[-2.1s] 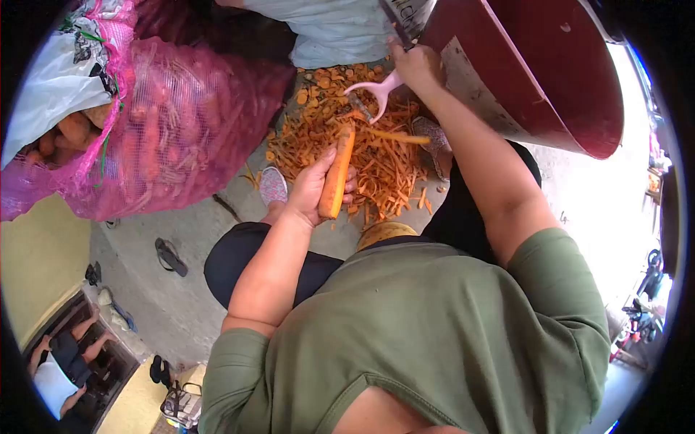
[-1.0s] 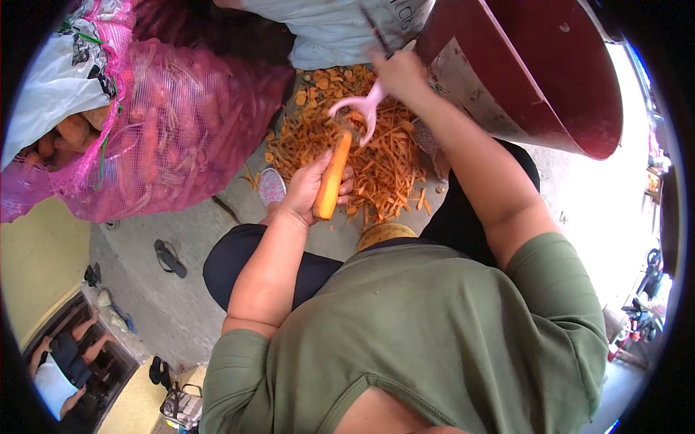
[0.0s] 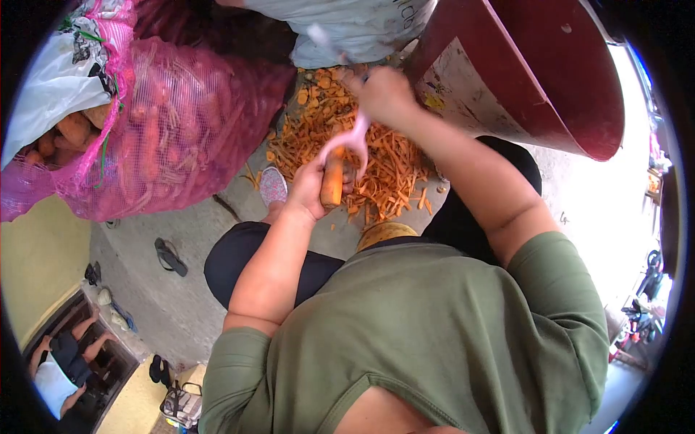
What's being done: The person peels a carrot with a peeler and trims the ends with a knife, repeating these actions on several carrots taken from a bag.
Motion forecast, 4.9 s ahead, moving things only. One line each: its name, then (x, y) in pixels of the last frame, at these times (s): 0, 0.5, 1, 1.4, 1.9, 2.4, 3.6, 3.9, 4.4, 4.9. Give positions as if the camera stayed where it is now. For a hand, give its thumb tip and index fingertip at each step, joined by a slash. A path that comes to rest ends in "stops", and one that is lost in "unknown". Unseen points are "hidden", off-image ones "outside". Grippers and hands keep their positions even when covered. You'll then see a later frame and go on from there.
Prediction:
pink Y-shaped peeler: (351, 140) (346, 152) (344, 156) (367, 103) (367, 105) (369, 100) (341, 186) (375, 91) (369, 102) (376, 123)
kitchen knife with dark handle: (345, 61) (339, 69) (341, 74) (386, 36) (386, 40) (388, 36) (321, 101) (401, 32) (387, 37) (365, 85)
right hand: (340, 78)/(374, 93) (332, 87)/(364, 102) (330, 91)/(365, 103) (366, 51)/(389, 70) (368, 53)/(392, 75) (366, 52)/(390, 74) (314, 119)/(346, 129) (378, 43)/(397, 65) (367, 47)/(393, 66) (360, 71)/(378, 95)

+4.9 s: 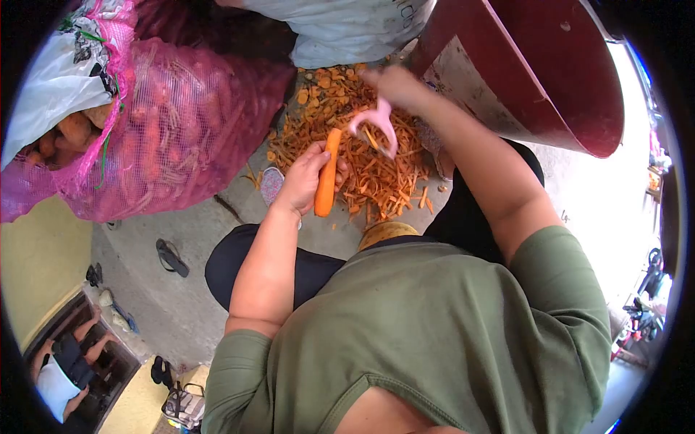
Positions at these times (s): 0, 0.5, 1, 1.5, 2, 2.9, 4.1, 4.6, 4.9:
pink Y-shaped peeler: (377, 120) (391, 182) (372, 176) (392, 149) (393, 190) (398, 172) (395, 156) (350, 176) (352, 170)
kitchen knife with dark handle: (366, 83) (343, 137) (338, 132) (340, 87) (336, 134) hidden (374, 84) (339, 88) (339, 85)
slender carrot: (328, 173) (312, 144) (328, 148) (331, 127) (312, 141) (327, 159) hidden hidden hidden
thick tapered carrot: (75, 128) (75, 128) (75, 128) (75, 128) (75, 128) (75, 128) (112, 171) (340, 165) (343, 158)
left hand: (329, 147)/(336, 144) (321, 144)/(315, 139) (339, 151)/(331, 144) (317, 153)/(311, 138) (332, 141)/(320, 131) (338, 143)/(342, 144) (114, 150)/(100, 141) (327, 147)/(350, 147) (329, 142)/(351, 145)
right hand: (360, 69)/(378, 93) (359, 158)/(365, 160) (363, 152)/(364, 151) (345, 128)/(347, 133) (348, 150)/(365, 149) (387, 147)/(387, 144) (366, 98)/(382, 101) (323, 115)/(356, 125) (324, 111)/(356, 123)

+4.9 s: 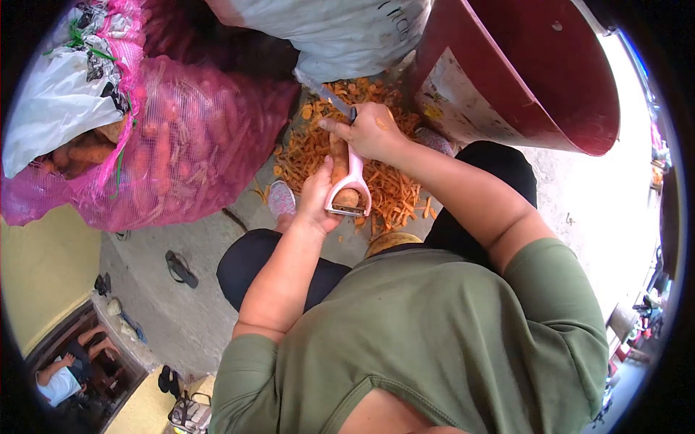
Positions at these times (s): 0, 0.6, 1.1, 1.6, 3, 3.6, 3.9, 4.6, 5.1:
pink Y-shaped peeler: (352, 182) (371, 103) (368, 120) (369, 119) (365, 133) (386, 95) (352, 185) (353, 171) (356, 169)
kitchen knife with dark handle: (338, 102) (400, 53) (382, 50) (384, 50) (371, 64) (414, 36) (339, 104) (347, 95) (343, 95)
thick tapered carrot: (343, 171) (337, 174) (351, 183) (351, 185) (352, 188) (348, 183) (346, 187) (344, 194) (348, 193)
left hand: (329, 156)/(350, 159) (325, 160)/(350, 160) (337, 169)/(359, 175) (338, 170)/(358, 176) (338, 170)/(360, 174) (337, 169)/(356, 176) (335, 166)/(356, 170) (337, 167)/(356, 169) (336, 169)/(356, 175)
right hand: (324, 127)/(355, 138) (373, 58)/(395, 84) (356, 75)/(391, 86) (358, 74)/(391, 89) (350, 88)/(384, 94) (375, 53)/(400, 74) (323, 133)/(355, 126) (327, 119)/(364, 123) (330, 118)/(359, 113)

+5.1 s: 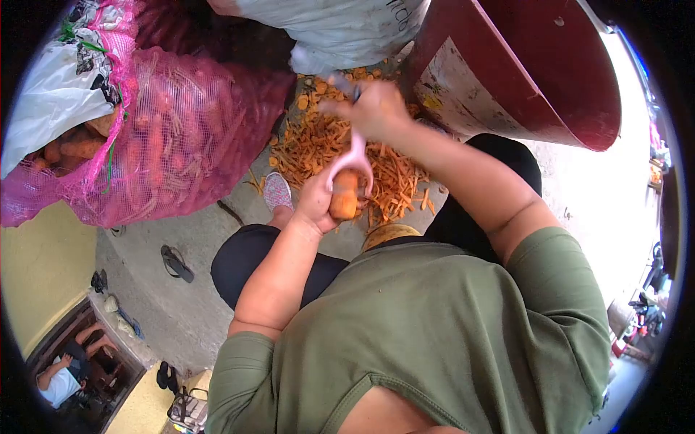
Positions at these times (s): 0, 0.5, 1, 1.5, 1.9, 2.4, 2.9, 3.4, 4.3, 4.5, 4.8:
pink Y-shaped peeler: (354, 159) (351, 167) (350, 182) (348, 185) (378, 92) (353, 162) (349, 176) (349, 185) (373, 101) (366, 103) (354, 161)
kitchen knife with dark handle: (341, 84) (340, 86) (332, 97) (334, 96) (406, 26) (344, 85) (332, 96) (331, 97) (392, 36) (394, 36) (344, 85)
left hand: (334, 159)/(354, 166) (332, 156)/(352, 160) (329, 155)/(354, 160) (322, 149)/(348, 153) (330, 157)/(354, 160) (336, 161)/(356, 162) (331, 156)/(354, 162) (325, 151)/(348, 156) (338, 163)/(363, 167) (328, 158)/(353, 162) (330, 160)/(354, 162)
right hand: (328, 107)/(358, 101) (322, 114)/(359, 115) (316, 128)/(355, 128) (315, 125)/(355, 131) (375, 43)/(400, 63) (328, 104)/(363, 107) (318, 122)/(356, 124) (316, 125)/(356, 132) (370, 50)/(394, 65) (360, 58)/(390, 70) (327, 105)/(362, 111)

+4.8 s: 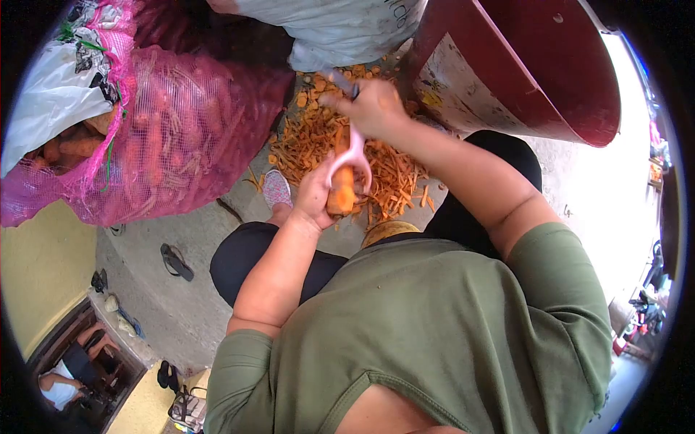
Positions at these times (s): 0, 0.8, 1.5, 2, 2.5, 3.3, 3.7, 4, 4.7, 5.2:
pink Y-shaped peeler: (353, 157) (358, 112) (343, 181) (343, 180) (348, 158) (382, 86) (409, 215) (409, 207) (395, 193) (391, 183)
kitchen knife with dark handle: (342, 81) (381, 44) (325, 98) (327, 93) (345, 76) (405, 25) (347, 149) (354, 150) (346, 147) (356, 143)
thick tapered carrot: (342, 176) (335, 172) (335, 171) (332, 168) (338, 169) (344, 178) (319, 168) (320, 169) (325, 157) (313, 142)
left hand: (329, 156)/(353, 158) (322, 152)/(347, 155) (322, 148)/(345, 155) (309, 146)/(338, 148) (325, 153)/(348, 157) (333, 158)/(352, 157) (333, 155)/(331, 152) (342, 158)/(333, 161) (337, 163)/(325, 161) (330, 133)/(321, 133)
right hand: (325, 101)/(361, 107) (351, 56)/(383, 70) (311, 121)/(342, 125) (310, 114)/(346, 125) (322, 96)/(356, 106) (386, 39)/(410, 61) (352, 167)/(389, 169) (364, 168)/(387, 168) (374, 168)/(375, 165) (368, 174)/(372, 164)

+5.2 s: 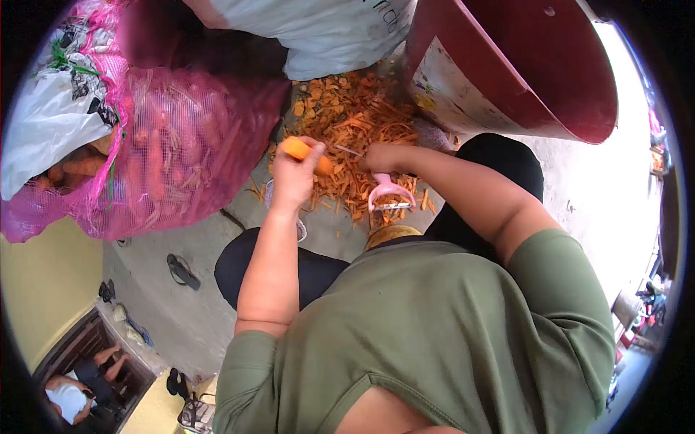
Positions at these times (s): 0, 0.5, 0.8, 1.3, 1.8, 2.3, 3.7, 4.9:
pink Y-shaped peeler: (388, 190) (385, 160) (390, 189) (397, 200) (394, 198) (403, 197) (413, 196) (368, 148)
kitchen knife with dark handle: (351, 152) (341, 100) (345, 137) (331, 157) (331, 155) (338, 159) (352, 168) (357, 90)
thick tapered carrot: (306, 155) (321, 162) (310, 162) (308, 159) (311, 160) (321, 179) hidden hidden
left hand: (322, 146)/(314, 146) (319, 169)/(318, 155) (330, 172)/(320, 163) (324, 170)/(317, 159) (326, 171)/(316, 160) (339, 183)/(333, 175) (112, 135)/(113, 136) (218, 165)/(243, 153)
right hand: (363, 182)/(368, 172) (332, 120)/(346, 141) (337, 154)/(351, 154) (348, 168)/(359, 169) (346, 174)/(366, 168) (359, 171)/(367, 171) (376, 170)/(384, 164) (346, 103)/(368, 113)

